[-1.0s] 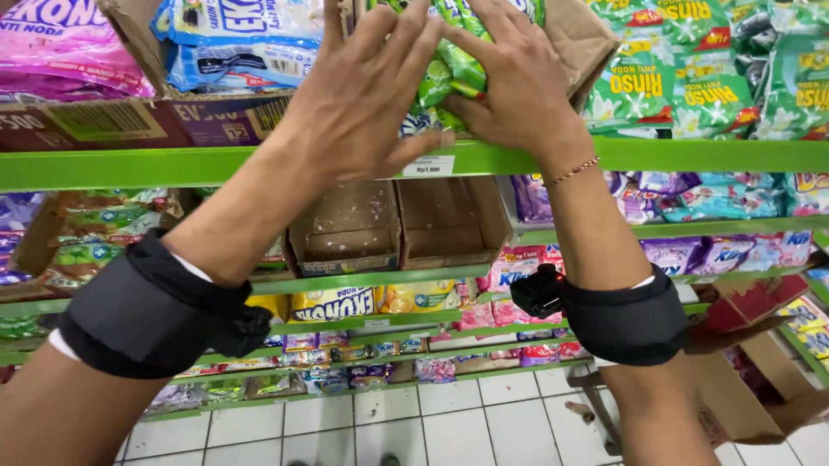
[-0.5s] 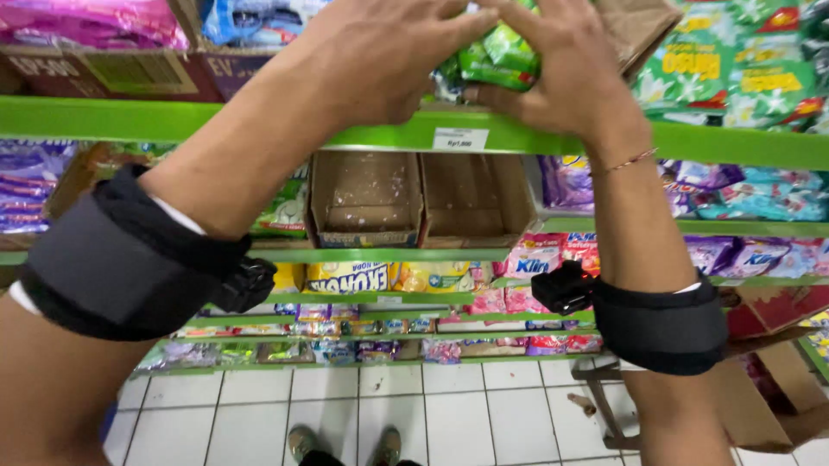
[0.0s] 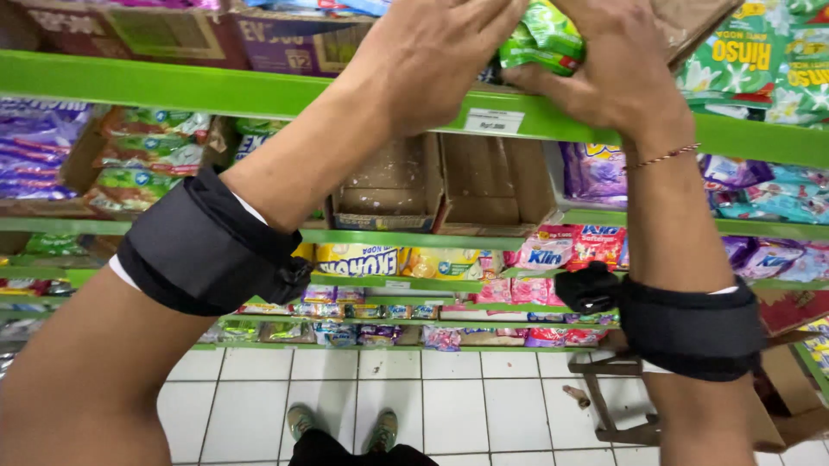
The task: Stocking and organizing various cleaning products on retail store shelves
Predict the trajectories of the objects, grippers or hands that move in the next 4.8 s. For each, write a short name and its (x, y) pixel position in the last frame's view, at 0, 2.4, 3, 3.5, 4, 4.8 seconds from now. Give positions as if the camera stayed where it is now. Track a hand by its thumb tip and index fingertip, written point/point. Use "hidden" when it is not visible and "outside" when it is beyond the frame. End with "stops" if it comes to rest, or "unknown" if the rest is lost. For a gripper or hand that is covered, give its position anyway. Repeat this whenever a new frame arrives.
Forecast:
left hand: (470, 55)/outside (231, 107)/outside (242, 105)/outside (199, 108)/outside (194, 103)/outside (193, 101)/outside

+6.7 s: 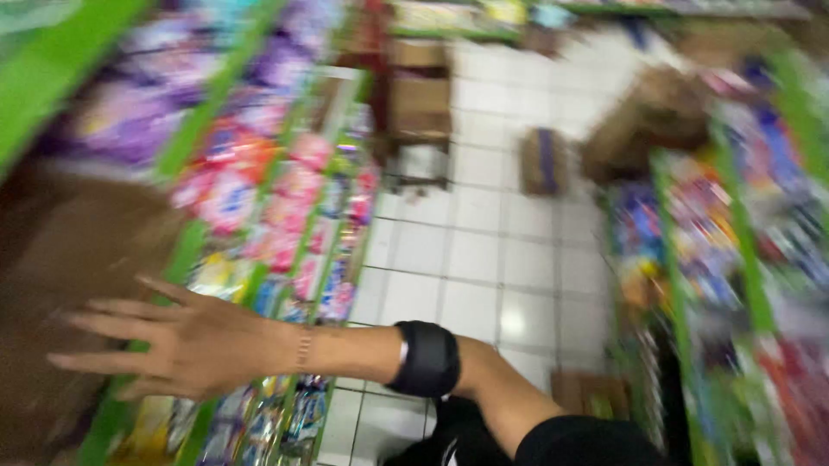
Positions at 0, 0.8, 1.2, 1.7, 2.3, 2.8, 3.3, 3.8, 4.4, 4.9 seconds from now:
right hand: (129, 405)/(63, 362) outside outside outside outside outside outside outside outside outside

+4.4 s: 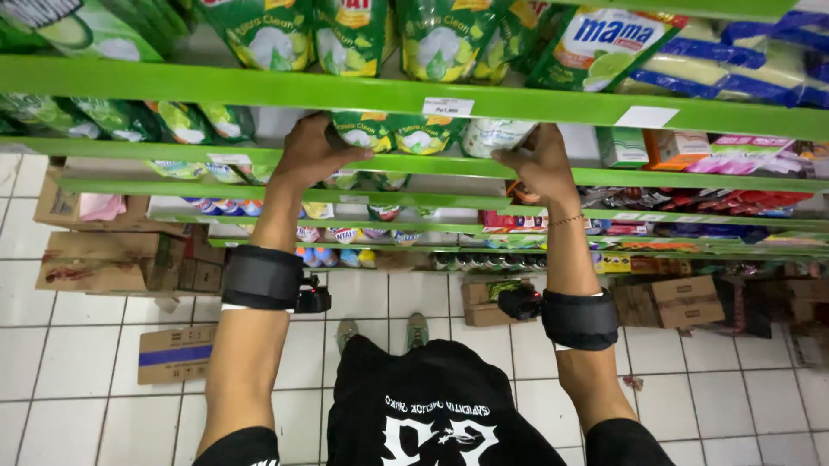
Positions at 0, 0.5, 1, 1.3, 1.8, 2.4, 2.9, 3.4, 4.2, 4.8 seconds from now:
small green lime pouch with orange label: (184, 122) (184, 122) (184, 122) (184, 122) (168, 126) (276, 137) (268, 134) (252, 127) (272, 128) (269, 129)
small green lime pouch: (231, 122) (231, 122) (231, 122) (231, 122) (222, 126) hidden hidden hidden hidden (308, 128)
left hand: (370, 155)/(355, 123) (347, 149)/(331, 104) (270, 137)/(259, 113) (198, 134)/(196, 122) (155, 114)/(138, 96) (176, 119)/(146, 89) (207, 119)/(177, 90) (244, 131)/(215, 89) (265, 150)/(254, 117) (275, 153)/(254, 107)
right hand: (497, 153)/(513, 114) (473, 176)/(493, 155) (325, 170)/(321, 147) (277, 144)/(276, 118) (238, 116)/(237, 103) (320, 121)/(318, 120) (290, 115)/(292, 108) (272, 114)/(287, 102) (313, 150)/(315, 142) (418, 150)/(453, 127)

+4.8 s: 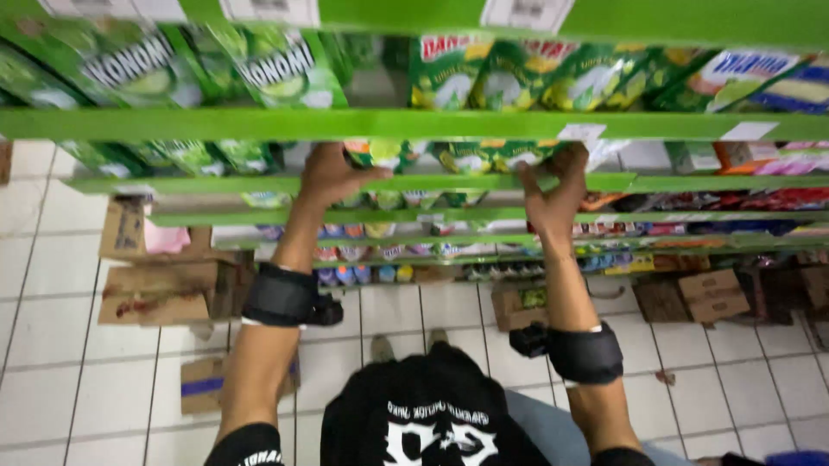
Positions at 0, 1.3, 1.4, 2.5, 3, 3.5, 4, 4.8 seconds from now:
left hand: (387, 176)/(363, 134) (401, 216)/(359, 179) (399, 219)/(362, 179) (389, 221)/(354, 187) (381, 220)/(355, 188) (380, 219)/(358, 189) (382, 212)/(363, 186) (328, 205)/(318, 188)
right hand: (525, 166)/(563, 143) (471, 208)/(471, 187) (468, 199)/(463, 186) (430, 250)/(421, 238) (426, 229)/(426, 223) (427, 235)/(428, 227) (428, 249)/(427, 231) (355, 224)/(350, 214)

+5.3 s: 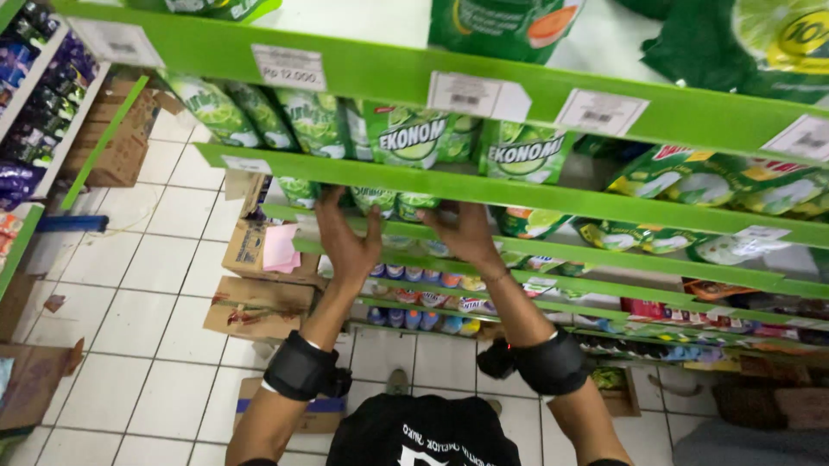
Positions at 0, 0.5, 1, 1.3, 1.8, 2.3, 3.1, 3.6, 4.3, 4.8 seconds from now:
small green Sunlight pouch: (417, 206) (426, 207) (443, 211) stops
small green Sunlight pouch: (374, 201) (375, 199) (387, 202) (405, 203) (398, 208) stops
left hand: (374, 207)/(342, 184) (384, 213)/(343, 185) (400, 213)/(352, 175) (414, 211)/(380, 181) (311, 201)/(284, 197) (319, 191)/(268, 159) (298, 189)/(252, 155) (298, 184)/(254, 156) (313, 195)/(277, 162) (237, 182)/(193, 170)
right hand: (420, 212)/(433, 190) (448, 196)/(448, 188) (465, 201)/(468, 197) (457, 201)/(469, 193) (461, 206)/(489, 195) (454, 208)/(490, 192) (336, 232)/(339, 199) (341, 210)/(343, 194) (353, 228)/(355, 209) (385, 221)/(395, 205)

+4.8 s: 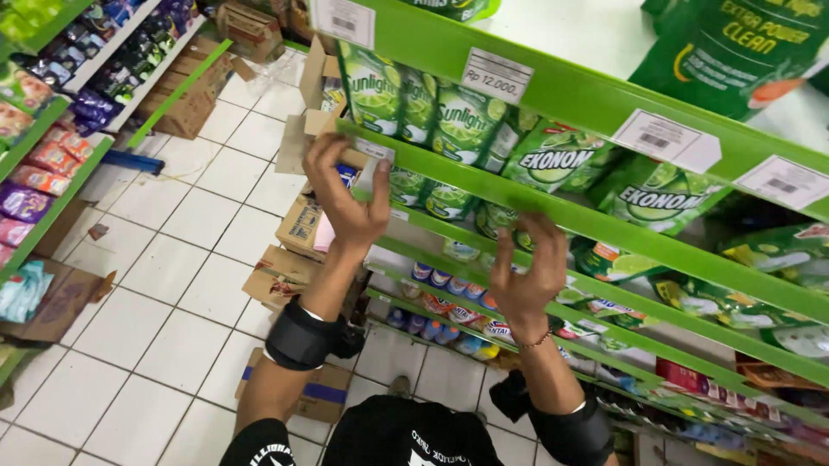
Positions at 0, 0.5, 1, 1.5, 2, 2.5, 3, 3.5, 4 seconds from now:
large Mama Lemon pouch: (732, 52) (732, 52) (732, 52) (732, 52) (732, 52) outside outside outside outside
left hand: (377, 162)/(346, 143) (414, 130)/(355, 80) (415, 136)/(331, 88) (416, 145)/(322, 90) (676, 131)/outside (751, 71)/outside outside outside outside
right hand: (506, 230)/(524, 218) (523, 167)/(615, 149) (628, 192)/(747, 206) (602, 191)/(722, 183) (689, 238)/(780, 218) (750, 82)/outside (781, 49)/outside (818, 47)/outside outside

